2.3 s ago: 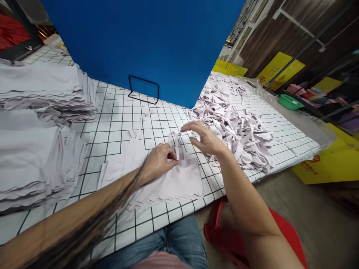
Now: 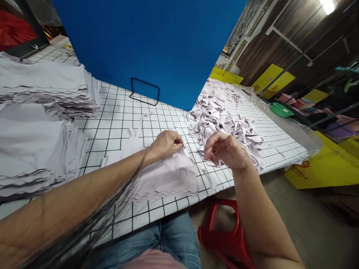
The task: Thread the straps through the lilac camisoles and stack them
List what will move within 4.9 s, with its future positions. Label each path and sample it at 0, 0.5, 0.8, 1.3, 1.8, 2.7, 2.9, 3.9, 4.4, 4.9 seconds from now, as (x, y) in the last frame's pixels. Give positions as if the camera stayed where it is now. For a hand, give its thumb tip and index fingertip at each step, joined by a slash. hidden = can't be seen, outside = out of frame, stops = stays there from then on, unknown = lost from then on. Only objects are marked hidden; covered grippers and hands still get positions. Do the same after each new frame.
left hand: (183, 145)/(183, 148) (180, 145)/(181, 148) (178, 142)/(179, 145) (176, 142)/(177, 145) (177, 142)/(178, 145) (174, 141)/(176, 140) (189, 148)/(186, 153) (181, 144)/(178, 149) (180, 148)/(178, 151) (172, 147)/(173, 150)
right hand: (218, 133)/(205, 144) (184, 156)/(188, 162) (194, 157)/(197, 162) (196, 177)/(192, 182) (193, 159)/(194, 160) (198, 156)/(195, 160) (195, 147)/(193, 153) (179, 136)/(175, 131) (179, 141)/(176, 141) (177, 146)/(175, 145)

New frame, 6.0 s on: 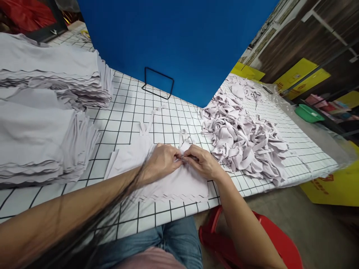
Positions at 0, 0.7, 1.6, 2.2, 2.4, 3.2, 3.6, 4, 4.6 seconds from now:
left hand: (184, 159)/(180, 163) (183, 160)/(182, 163) (182, 161)/(181, 164) (180, 159)/(180, 165) (183, 160)/(181, 165) (183, 161)/(175, 164) (189, 166)/(191, 150) (190, 166)/(191, 150) (143, 157)/(145, 141)
right hand: (186, 158)/(184, 159) (187, 158)/(184, 160) (186, 159)/(184, 160) (191, 157)/(188, 162) (194, 152)/(193, 156) (188, 117)/(182, 119) (183, 124)/(184, 121) (193, 131)/(191, 123) (173, 114)/(168, 110)

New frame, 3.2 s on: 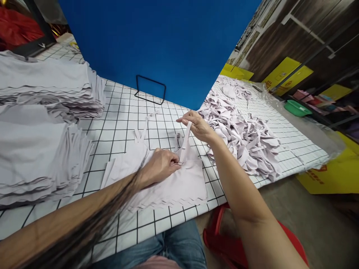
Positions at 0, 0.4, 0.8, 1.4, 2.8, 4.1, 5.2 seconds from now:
lilac camisole: (160, 181) (162, 179) (161, 181) (156, 179) (147, 184) (143, 186) (135, 190)
left hand: (179, 165)/(172, 169) (185, 169)/(187, 153) (187, 169)/(187, 153) (139, 165)/(141, 148) (143, 162)/(145, 146) (134, 149)/(126, 165) (131, 146)/(130, 145)
right hand: (182, 122)/(176, 123) (178, 128)/(179, 125) (188, 135)/(185, 127) (167, 119)/(162, 116) (135, 156)/(146, 158) (136, 164)/(135, 166) (120, 193)/(129, 197)

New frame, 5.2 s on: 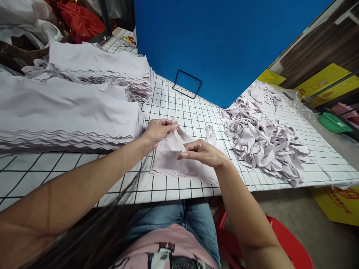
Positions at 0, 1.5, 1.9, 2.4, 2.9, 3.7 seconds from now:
left hand: (181, 126)/(177, 126) (181, 136)/(181, 138) (183, 145)/(180, 145) (182, 144)/(177, 147) (182, 144)/(180, 147) (181, 143)/(179, 139)
right hand: (181, 155)/(182, 161) (184, 134)/(184, 136) (185, 138)/(184, 140) (184, 141)/(183, 143) (187, 139)/(187, 145) (176, 112)/(183, 114)

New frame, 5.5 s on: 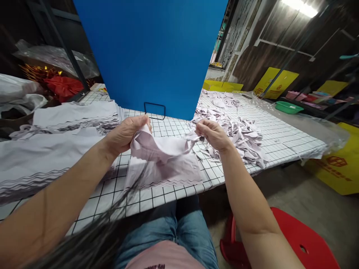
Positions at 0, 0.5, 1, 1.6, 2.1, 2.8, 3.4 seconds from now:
lilac camisole: (164, 148) (156, 151) (173, 160) (164, 155) (166, 154) (176, 150) (155, 138)
left hand: (153, 123)/(148, 130) (164, 135)/(159, 130) (173, 141)/(174, 133) (165, 136)/(160, 136) (160, 140)/(149, 141) (145, 142)/(142, 139) (120, 93)/(119, 98)
right hand: (199, 124)/(199, 131) (163, 139)/(167, 143) (173, 130)/(174, 139) (171, 138)/(169, 136) (177, 132)/(176, 136) (188, 120)/(188, 128) (191, 153)/(192, 153)

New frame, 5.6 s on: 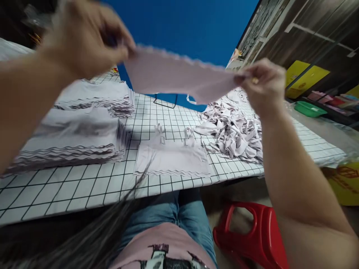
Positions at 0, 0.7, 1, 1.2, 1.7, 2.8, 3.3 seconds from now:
lilac camisole: (182, 75) (172, 155) (172, 156) (174, 155) (171, 156) (179, 155) (177, 155)
left hand: (133, 74)/(133, 69) (138, 165)/(144, 165) (141, 170)/(145, 168) (167, 162)/(170, 161) (197, 160)/(201, 149) (204, 145)/(201, 147) (198, 144)/(197, 141)
right hand: (234, 82)/(236, 83) (208, 169)/(203, 168) (208, 174)/(205, 170) (211, 146)/(209, 149) (190, 125)/(190, 128) (206, 136)/(202, 134) (197, 140)/(194, 136)

